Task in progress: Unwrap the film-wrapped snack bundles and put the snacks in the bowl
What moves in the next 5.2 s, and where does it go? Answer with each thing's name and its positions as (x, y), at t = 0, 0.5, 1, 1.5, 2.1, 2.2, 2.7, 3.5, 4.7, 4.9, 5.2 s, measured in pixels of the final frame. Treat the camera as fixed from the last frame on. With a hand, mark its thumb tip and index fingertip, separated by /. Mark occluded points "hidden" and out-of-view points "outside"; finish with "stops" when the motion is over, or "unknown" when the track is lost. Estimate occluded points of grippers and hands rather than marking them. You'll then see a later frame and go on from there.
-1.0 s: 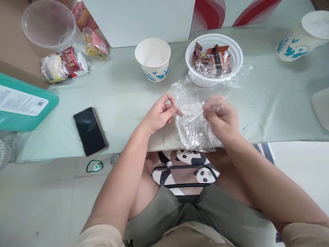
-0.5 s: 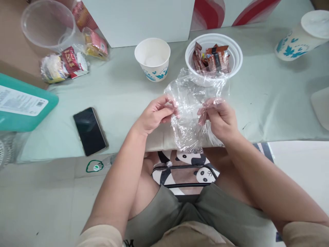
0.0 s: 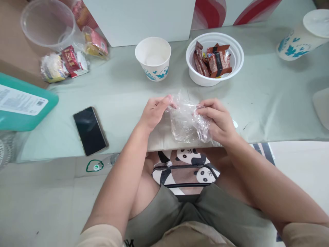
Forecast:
clear plastic film: (188, 121) (184, 125) (188, 118) (188, 108) (190, 116) (190, 116) (184, 121) (186, 116) (171, 76) (153, 50) (153, 58)
left hand: (171, 92)/(176, 110) (179, 113)/(176, 106) (182, 113)/(177, 97) (179, 110)/(173, 104) (174, 108)/(174, 109) (171, 103)/(174, 109) (177, 117)/(179, 101) (189, 124)/(193, 107) (154, 107)/(155, 100) (152, 106)/(155, 104) (153, 107)/(156, 107)
right hand: (201, 118)/(191, 117) (195, 115)/(193, 108) (198, 107)/(202, 108) (194, 111)/(195, 114) (203, 109)/(201, 110) (205, 109)/(201, 111) (195, 114)/(194, 109) (186, 123)/(183, 118) (174, 79)/(176, 73) (159, 48)/(159, 41) (158, 60)/(157, 56)

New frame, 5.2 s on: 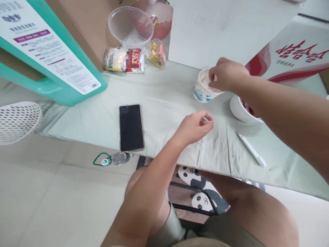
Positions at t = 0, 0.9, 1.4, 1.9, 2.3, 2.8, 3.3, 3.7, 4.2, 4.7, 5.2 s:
yellow and pink snack bundle: (157, 53) (157, 53) (161, 61) (216, 118) (219, 121) (221, 121) (226, 124) (226, 126) (226, 125) (220, 119) (215, 113)
white utility knife: (252, 150) (252, 150) (252, 150) (252, 150) (252, 150) (255, 139) (258, 142) (259, 143) (262, 147) (258, 149) (249, 145)
left hand: (211, 125)/(211, 125) (199, 119)/(199, 122) (193, 112)/(193, 116) (200, 104)/(191, 101) (229, 129)/(220, 103) (233, 139)/(232, 112) (237, 143)/(236, 118) (234, 141)/(238, 121) (238, 142)/(236, 122) (233, 135)/(228, 114) (229, 125)/(220, 105)
right hand: (211, 85)/(213, 82) (168, 77)/(160, 66) (166, 82)/(166, 72) (211, 133)/(215, 129) (233, 143)/(230, 138) (254, 146)/(253, 148) (254, 143)/(245, 141) (253, 146)/(246, 135) (251, 146)/(241, 131) (243, 154)/(231, 137) (235, 156)/(224, 141)

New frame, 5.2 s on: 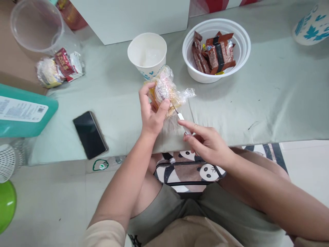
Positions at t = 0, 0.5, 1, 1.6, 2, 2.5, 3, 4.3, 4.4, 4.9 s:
yellow and pink snack bundle: (164, 91) (164, 95) (182, 102) (174, 99) (164, 98) (187, 117) (190, 122) (186, 106) (186, 106) (183, 107)
clear plastic film: hidden hidden hidden (185, 115) (177, 123) (178, 146) (185, 138) (201, 116) (202, 119) (202, 114)
white utility knife: (184, 123) (212, 104) (222, 107) stops
left hand: (168, 104)/(155, 82) (165, 102)/(154, 81) (182, 118)/(187, 96) (166, 100)/(171, 84) (160, 91)/(157, 81) (189, 129)/(183, 92) (187, 138)/(190, 101) (172, 110)/(167, 91) (169, 107)/(164, 90) (193, 122)/(185, 102)
right hand: (185, 136)/(173, 123) (210, 115)/(210, 109) (195, 121)/(195, 108) (200, 122)/(197, 128) (191, 142)/(189, 142) (199, 117)/(197, 113) (221, 96)/(221, 101) (231, 93)/(231, 101) (227, 96)/(230, 102) (226, 98)/(223, 104)

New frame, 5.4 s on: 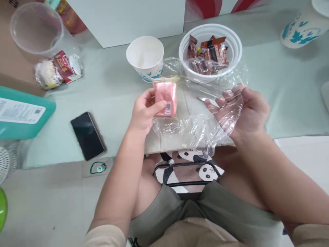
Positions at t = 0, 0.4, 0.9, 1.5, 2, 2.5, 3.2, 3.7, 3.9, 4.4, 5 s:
yellow and pink snack bundle: (165, 99) (145, 92) (133, 86) (156, 62) (200, 54) (198, 50) stops
clear plastic film: (203, 106) (199, 109) (205, 106) (184, 122) (188, 119) (192, 120) (216, 108) (195, 120) (185, 116) (186, 119) (184, 108)
left hand: (168, 103)/(162, 94) (138, 91)/(142, 88) (123, 85)/(145, 84) (169, 59)/(155, 57) (207, 48)/(208, 44) (183, 83)/(179, 78) (172, 99)/(159, 81) (150, 84)/(149, 97) (137, 76)/(141, 94) (158, 103)/(157, 101) (131, 87)/(126, 81)
right hand: (239, 88)/(238, 96) (245, 85)/(243, 96) (251, 86)/(250, 95) (206, 104)/(211, 110) (208, 103)/(213, 109) (215, 99)/(213, 102) (253, 98)/(239, 102) (242, 93)/(240, 94) (224, 89)/(219, 97) (215, 93)/(216, 94) (235, 89)/(251, 76)

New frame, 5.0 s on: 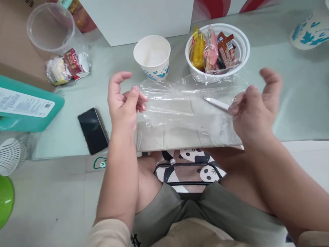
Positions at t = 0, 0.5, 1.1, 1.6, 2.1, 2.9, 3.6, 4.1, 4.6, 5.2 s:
clear plastic film: (189, 106) (182, 99) (187, 116) (184, 135) (194, 110) (189, 111) (191, 124) (193, 121) (195, 110) (188, 115)
left hand: (138, 84)/(133, 78) (138, 96)/(137, 96) (142, 90)/(139, 87) (178, 112)/(177, 102) (183, 93)/(182, 103) (183, 108)/(174, 112) (170, 93)/(173, 104) (183, 112)/(174, 88) (186, 111)/(182, 105) (175, 94)/(173, 100)
right hand: (241, 88)/(259, 76) (229, 101)/(226, 100) (221, 100)/(229, 94) (186, 134)/(184, 121) (199, 101)/(207, 106) (197, 116)/(197, 106) (209, 106)/(201, 115) (201, 110)/(214, 88) (196, 111)/(199, 109) (209, 112)/(203, 121)

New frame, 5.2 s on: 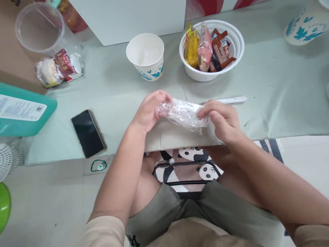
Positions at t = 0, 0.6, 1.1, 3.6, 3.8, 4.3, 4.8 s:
clear plastic film: (184, 114) (182, 120) (187, 114) hidden hidden hidden (56, 84)
red and white snack bundle: (69, 64) (69, 64) (69, 64) (69, 64) (69, 64) (69, 71) (132, 101)
left hand: (170, 93)/(168, 100) (173, 99)/(169, 83) (187, 118)/(191, 103) (90, 85)/(93, 96) (66, 87)/(70, 102) (32, 96)/(52, 113) (50, 99)/(52, 113)
right hand: (204, 111)/(199, 120) (181, 128)/(187, 133) (185, 122)/(183, 113) (89, 9)/(116, 30) (71, 63)/(60, 55) (74, 79)/(68, 72) (130, 114)/(114, 97)

